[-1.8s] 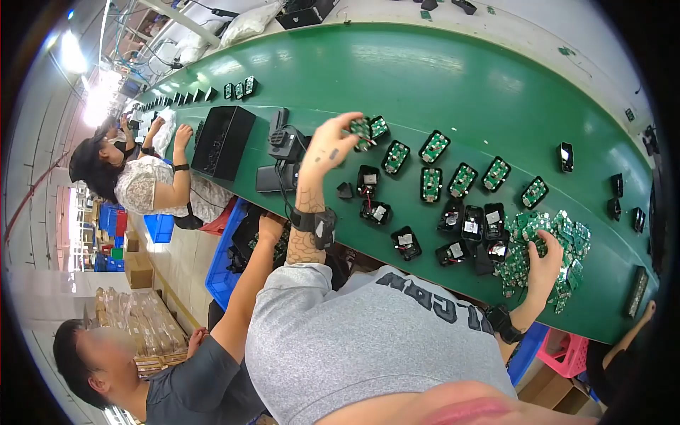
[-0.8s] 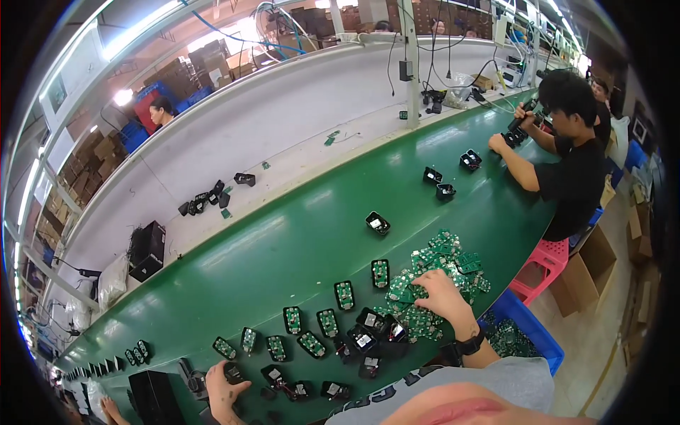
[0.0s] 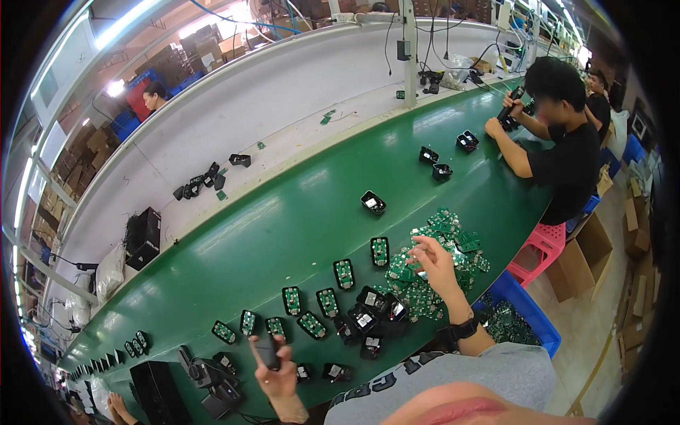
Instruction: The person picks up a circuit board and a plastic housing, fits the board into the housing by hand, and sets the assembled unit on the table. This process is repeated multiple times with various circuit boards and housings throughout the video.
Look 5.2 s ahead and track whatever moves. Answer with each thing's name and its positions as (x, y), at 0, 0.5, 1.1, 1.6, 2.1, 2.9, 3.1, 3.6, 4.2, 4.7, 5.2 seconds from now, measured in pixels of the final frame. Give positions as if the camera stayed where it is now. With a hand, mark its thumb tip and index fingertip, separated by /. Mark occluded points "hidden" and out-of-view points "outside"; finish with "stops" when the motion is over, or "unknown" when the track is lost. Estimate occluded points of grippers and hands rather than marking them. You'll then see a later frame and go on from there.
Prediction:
black plastic housing: (268, 352) (314, 334) (303, 344) (301, 335) (309, 327) (326, 318) (324, 317) (324, 318) (330, 320) (345, 308) (355, 309)
green circuit board: (418, 262) (406, 269) (410, 254) (412, 249) (365, 282) (355, 303) (359, 303) (358, 311) (343, 320) (352, 300) (356, 307)
left hand: (262, 366)/(250, 337) (312, 343)/(298, 314) (301, 338)/(286, 319) (297, 330)/(287, 311) (308, 334)/(288, 304) (329, 327)/(311, 302) (326, 327)/(308, 302) (327, 327)/(307, 303) (338, 331)/(315, 305) (341, 318)/(335, 290) (345, 312)/(340, 288)
right hand: (418, 251)/(414, 241) (416, 263)/(406, 249) (417, 245)/(410, 242) (412, 253)/(406, 243) (378, 298)/(367, 274) (368, 323)/(356, 293) (373, 323)/(361, 294) (371, 330)/(362, 304) (362, 331)/(355, 311) (371, 297)/(357, 288) (365, 292)/(351, 285)

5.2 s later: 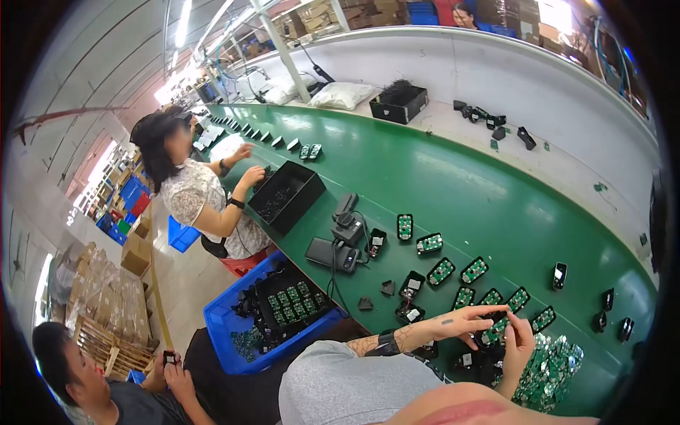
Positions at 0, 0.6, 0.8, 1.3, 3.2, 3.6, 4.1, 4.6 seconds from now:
black plastic housing: (493, 329) (497, 329) (499, 329) (499, 329) (515, 324) (516, 328) (470, 294) (404, 254)
green circuit board: (495, 329) (498, 329) (500, 329) (499, 329) (516, 324) (517, 327) (471, 293) (405, 253)
left hand: (493, 324)/(507, 306) (488, 343)/(508, 309) (489, 341)/(508, 309) (491, 343)/(510, 307) (496, 336)/(518, 294) (496, 338)/(521, 299) (448, 306)/(461, 272) (389, 258)/(392, 242)
right hand: (509, 329)/(511, 314) (509, 323)/(510, 321) (511, 324)/(511, 321) (507, 322)/(509, 321) (516, 322)/(524, 300) (514, 328)/(524, 305) (529, 340)/(534, 319) (553, 364)/(558, 359)

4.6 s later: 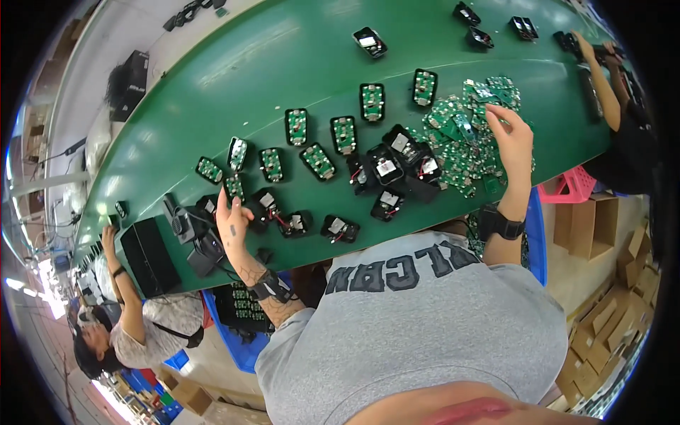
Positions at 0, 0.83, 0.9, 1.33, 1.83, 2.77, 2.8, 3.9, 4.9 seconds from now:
black plastic housing: (209, 208) (205, 211) (205, 208) (330, 185) (355, 167) (364, 164) (364, 165) (387, 175) (457, 66)
green circuit board: hidden (465, 118) (464, 116) (442, 130) (379, 178) (366, 164) (366, 164) (386, 174) (457, 65)
black plastic housing: (370, 42) (370, 42) (370, 42) (370, 42) (370, 42) (370, 42) (370, 42) (370, 42) (345, 56)
left hand: (237, 197)/(227, 182) (197, 209)/(188, 214) (196, 211)/(195, 212) (294, 169)/(323, 159) (330, 159)/(344, 133) (344, 157)/(351, 130) (345, 158)/(352, 130) (387, 189)/(383, 139) (343, 50)/(331, 41)
right hand: (489, 115)/(489, 107) (465, 128)/(466, 112) (463, 125)/(466, 111) (433, 141)/(436, 111) (396, 207)/(394, 177) (386, 192)/(378, 163) (386, 191)/(377, 163) (386, 172)/(371, 141) (462, 72)/(464, 59)

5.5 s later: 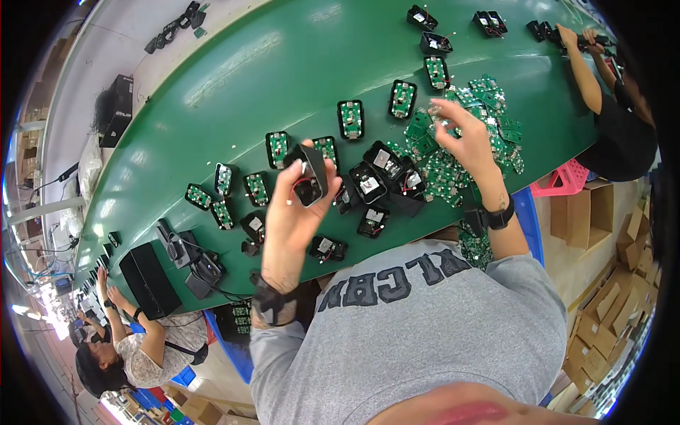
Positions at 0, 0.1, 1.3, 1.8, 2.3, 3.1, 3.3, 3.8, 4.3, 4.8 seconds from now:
black plastic housing: (307, 175) (321, 187) (347, 182) (356, 189) (368, 195) (307, 122) stops
green circuit board: (438, 122) (434, 129) (363, 186) (360, 188) (368, 194) (307, 122) stops
black plastic housing: (436, 44) (436, 44) (436, 44) (436, 44) (436, 44) (436, 44) (436, 44) (406, 40) (350, 177) (342, 194)
left hand: (293, 161)/(307, 143) (307, 174)/(323, 155) (339, 179)/(340, 152) (349, 186)/(349, 152) (370, 201)/(363, 154) (294, 184)/(296, 169) (282, 194)/(285, 178) (302, 180)/(305, 162) (353, 182)/(347, 149) (323, 188)/(344, 173)
right hand: (437, 124)/(434, 105) (437, 132)/(435, 114) (378, 215)/(372, 179) (382, 211)/(369, 178) (374, 190)/(363, 156) (308, 118)/(307, 104) (319, 84)/(327, 65) (399, 49)/(404, 29) (374, 197)/(374, 175) (460, 150)/(445, 119)

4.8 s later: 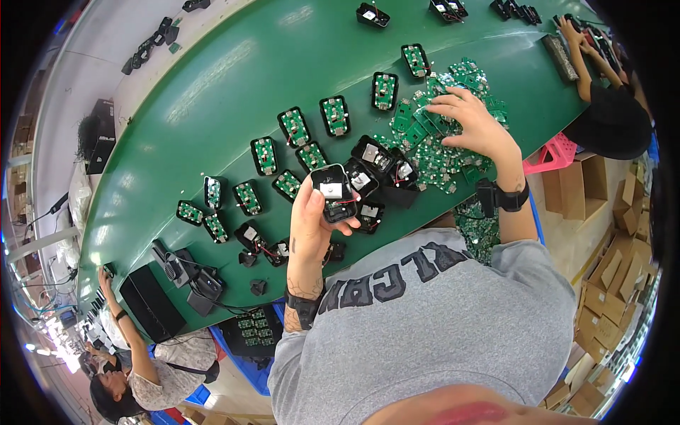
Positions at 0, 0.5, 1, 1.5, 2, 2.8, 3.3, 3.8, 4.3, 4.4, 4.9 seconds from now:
black plastic housing: (335, 193) (336, 199) (331, 202) (288, 216) (302, 207) (324, 205) (332, 205) (340, 193) (333, 220) (326, 214) (286, 215)
green circuit board: hidden (448, 104) (422, 98) (440, 102) (344, 193) (335, 195) (337, 198) (343, 188) (333, 218) (329, 222) (286, 213)
left hand: (314, 190)/(334, 173) (319, 195)/(335, 177) (322, 194)/(331, 172) (294, 200)/(296, 166) (310, 208)/(301, 166) (329, 211)/(315, 165) (347, 215)/(329, 161) (347, 210)/(322, 160) (332, 230)/(317, 191) (330, 228)/(313, 197) (290, 222)/(276, 204)
right hand: (447, 137)/(429, 107) (444, 110)/(437, 92) (453, 118)/(424, 99) (439, 111)/(426, 88) (367, 224)/(342, 173) (361, 215)/(334, 193) (363, 218)/(338, 197) (349, 180)/(333, 159) (338, 211)/(319, 192) (339, 216)/(319, 191) (428, 120)/(429, 102)

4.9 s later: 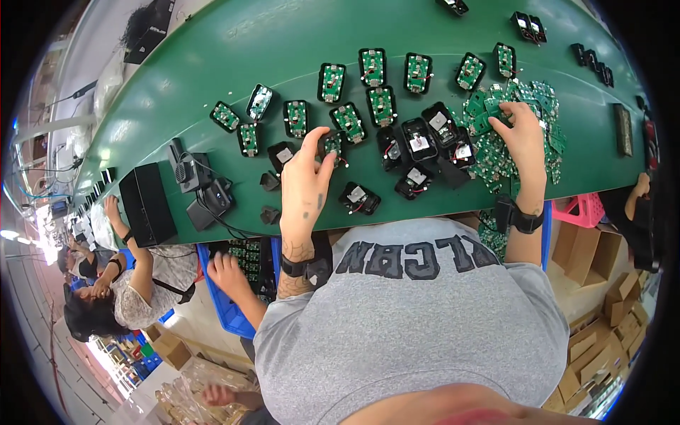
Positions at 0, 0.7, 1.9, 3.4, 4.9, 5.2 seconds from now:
black plastic housing: (454, 5) (454, 5) (436, 128) (419, 143) (458, 133) (448, 118)
green circuit board: hidden hidden (508, 127) (425, 145) (456, 133) (447, 118)
left hand: (332, 158)/(324, 135) (323, 145)/(322, 130) (408, 109)/(445, 93) (429, 183)/(414, 109) (449, 155)/(447, 103) (446, 131)/(430, 89)
right hand: (496, 120)/(503, 104) (504, 129)/(502, 101) (510, 151)/(510, 116) (440, 176)/(433, 142) (453, 140)/(450, 105) (465, 145)/(471, 112)

